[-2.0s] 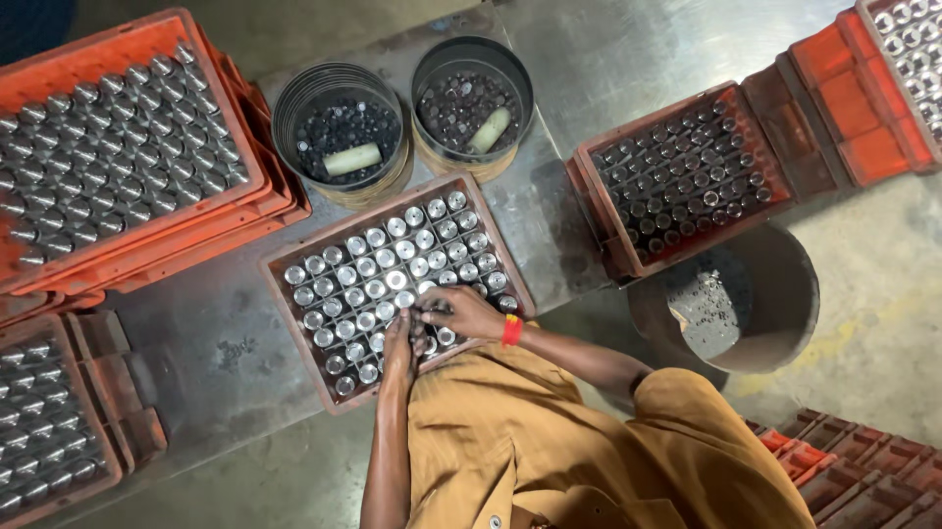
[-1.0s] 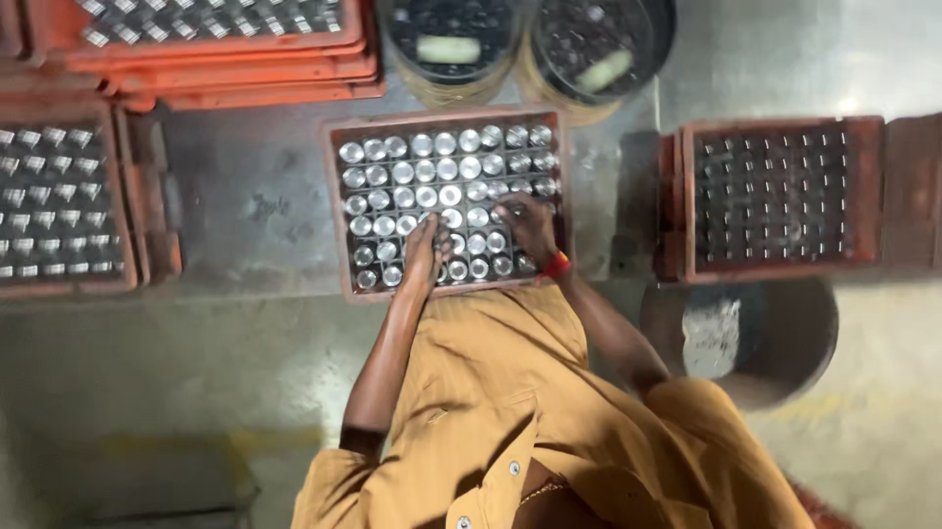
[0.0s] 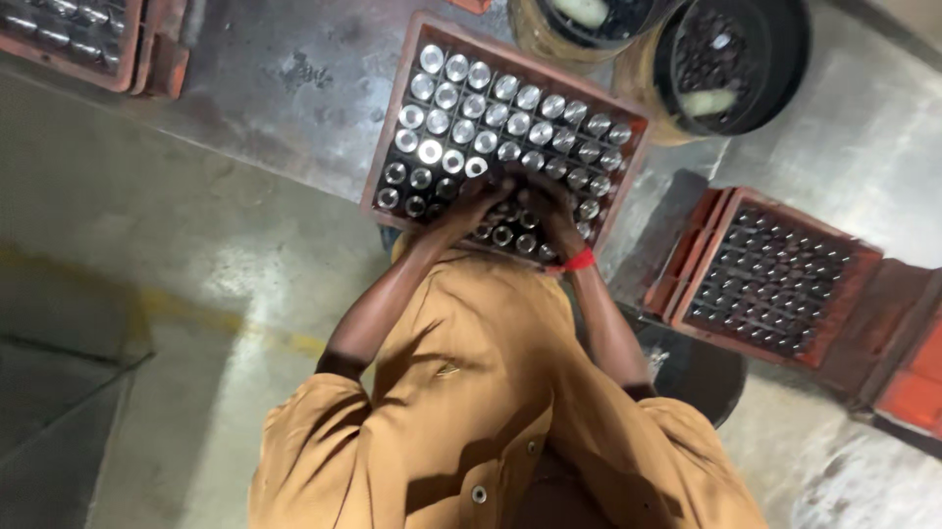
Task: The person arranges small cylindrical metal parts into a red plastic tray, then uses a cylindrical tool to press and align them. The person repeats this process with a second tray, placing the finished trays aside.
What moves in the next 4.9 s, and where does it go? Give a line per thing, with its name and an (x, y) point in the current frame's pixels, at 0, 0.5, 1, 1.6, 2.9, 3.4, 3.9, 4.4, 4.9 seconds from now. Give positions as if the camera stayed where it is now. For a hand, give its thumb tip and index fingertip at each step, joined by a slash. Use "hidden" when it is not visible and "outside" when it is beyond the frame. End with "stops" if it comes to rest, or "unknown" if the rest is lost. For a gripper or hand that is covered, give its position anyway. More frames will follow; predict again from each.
left hand: (510, 186)/(517, 168) (476, 168)/(483, 175) (503, 192)/(512, 183) (478, 179)/(494, 177) (477, 180)/(485, 175) (463, 165)/(474, 162) (427, 161)/(435, 159) (420, 157)/(428, 158) (417, 163)/(427, 166)
right hand: (517, 188)/(515, 170) (512, 180)/(518, 176) (504, 195)/(501, 182) (526, 170)/(528, 163) (506, 192)/(516, 184) (500, 125)/(507, 123) (589, 53)/(589, 45) (601, 47)/(611, 8) outside

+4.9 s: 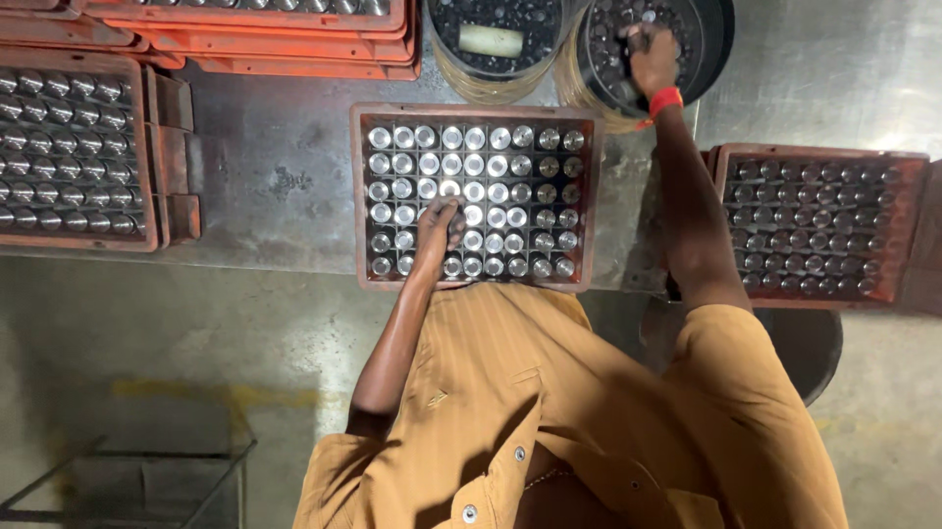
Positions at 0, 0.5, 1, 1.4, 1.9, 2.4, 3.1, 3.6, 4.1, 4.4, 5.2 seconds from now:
left hand: (455, 203)/(464, 203) (480, 194)/(496, 198) (480, 209)/(501, 213) (455, 211)/(470, 212) (484, 206)/(485, 188) (460, 208)/(470, 206) (469, 200)/(484, 205) (500, 215)/(502, 203) (501, 234)/(513, 233) (498, 239)/(507, 240) (502, 236)/(514, 243)
right hand: outside (535, 142)/(528, 154) (509, 197)/(505, 200) (508, 183)/(512, 180) (491, 203)/(485, 191) (482, 148)/(488, 145) (523, 153)/(527, 147) (520, 196)/(515, 183) (554, 289)/(550, 284) (544, 280)/(542, 275) (561, 282)/(558, 275)

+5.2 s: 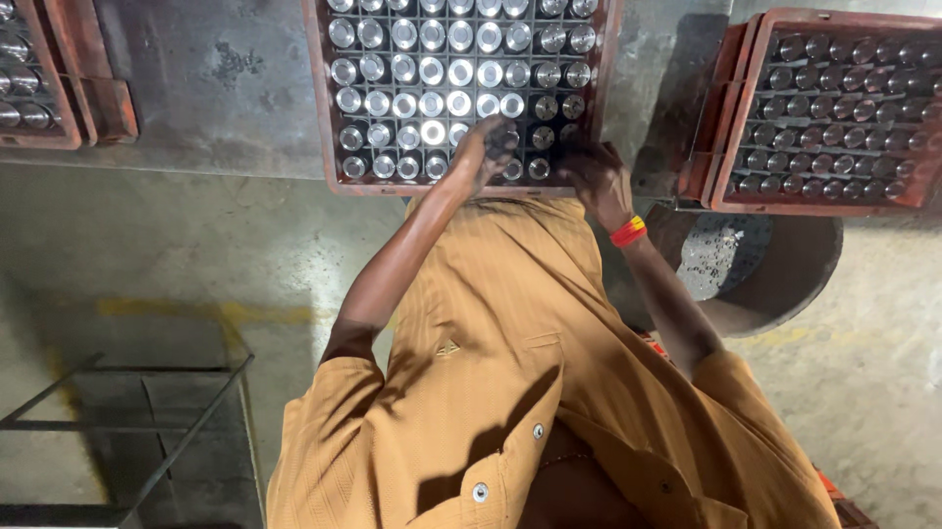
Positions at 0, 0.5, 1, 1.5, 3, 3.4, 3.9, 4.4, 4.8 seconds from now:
left hand: (498, 114)/(512, 123) (523, 122)/(537, 106) (490, 109)/(507, 106) (516, 123)/(523, 98) (460, 97)/(474, 99) (465, 96)/(479, 95) (469, 89)/(484, 95) (511, 88)/(512, 113) (485, 89)/(497, 87)
right hand: (567, 170)/(564, 161) (572, 139)/(572, 131) (551, 144)/(546, 136) (546, 124)/(543, 114) (501, 150)/(509, 139) (500, 148)/(503, 138) (543, 127)/(534, 116) (533, 102)/(532, 81) (542, 100)/(535, 88)

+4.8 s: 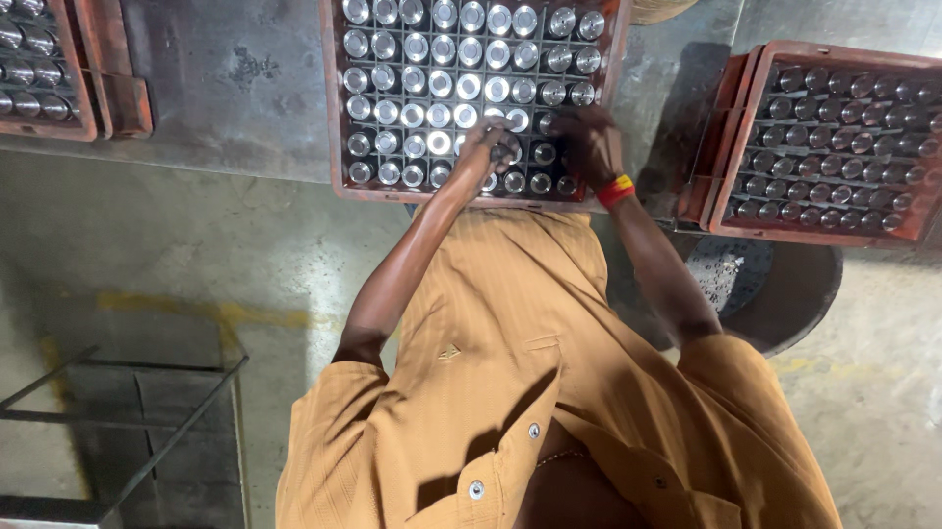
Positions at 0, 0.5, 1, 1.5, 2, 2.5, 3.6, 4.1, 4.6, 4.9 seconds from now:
handful of small dark caps: hidden hidden hidden hidden hidden hidden hidden outside outside (552, 37)
left hand: (504, 120)/(515, 118) (512, 113)/(527, 115) (513, 108)/(525, 120) (538, 126)/(546, 104) (510, 116)/(523, 117) (537, 136)/(530, 106) (451, 113)/(457, 112) (452, 115)/(458, 115) (461, 107)/(469, 105) (489, 82)/(518, 86)
right hand: (559, 133)/(553, 122) (546, 121)/(547, 100) (541, 129)/(549, 108) (546, 132)/(538, 113) (580, 126)/(582, 117) (540, 137)/(535, 132) unknown

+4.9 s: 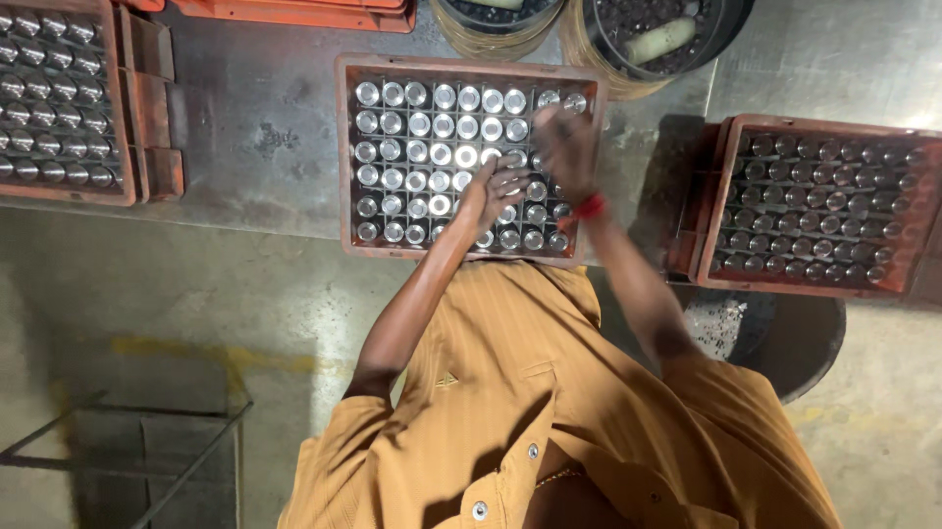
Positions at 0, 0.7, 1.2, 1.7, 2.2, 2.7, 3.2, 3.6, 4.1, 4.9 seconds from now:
handful of small dark caps: (549, 118) (492, 191) (506, 176) (484, 185) (491, 188) (499, 191) (503, 184) (511, 189) (501, 178) (493, 182)
left hand: (494, 155)/(520, 157) (489, 163)/(503, 166) (509, 162)/(515, 143) (482, 158)/(494, 151) (521, 169)/(522, 154) (503, 166)/(510, 170) (512, 159)/(516, 151) (511, 160)/(528, 162) (492, 146)/(508, 160) (488, 152)/(504, 167)
right hand: (553, 105)/(540, 116) (551, 133)/(553, 125) (528, 140)/(525, 133) (547, 88)/(552, 84) (531, 172)/(528, 162) (577, 187)/(579, 176) (585, 148)/(588, 141) (565, 155)/(566, 147) (576, 108)/(585, 105) (585, 81)/(592, 79)

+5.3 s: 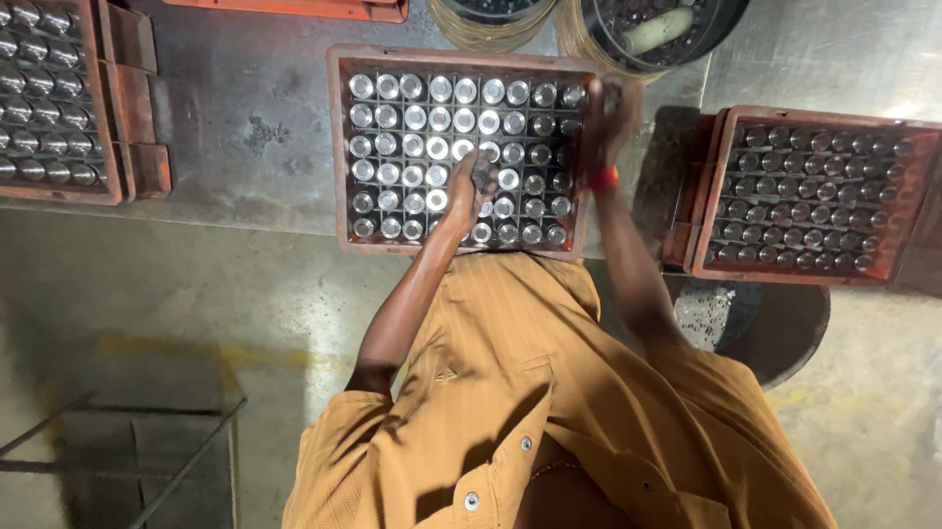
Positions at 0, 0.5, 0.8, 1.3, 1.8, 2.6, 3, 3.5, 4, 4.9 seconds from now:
red plastic tray of metal cylinders: (464, 153) (464, 153) (494, 165) (542, 184) (565, 206) (572, 213) stops
pale cylindrical pressing tool: (658, 31) (658, 31) (708, 36) (770, 42) (792, 96) (682, 303) (650, 295) (688, 304) (670, 293) (673, 287)
left hand: (475, 147)/(494, 156) (478, 155)/(475, 147) (389, 140)/(363, 140) (441, 158)/(430, 165) (470, 178)/(453, 186) (471, 187)/(451, 195) (474, 189)/(453, 195) (473, 222)/(442, 215) (470, 230)/(440, 225) (468, 229)/(442, 226)
right hand: (582, 80)/(594, 78) (589, 109)/(574, 113) unknown

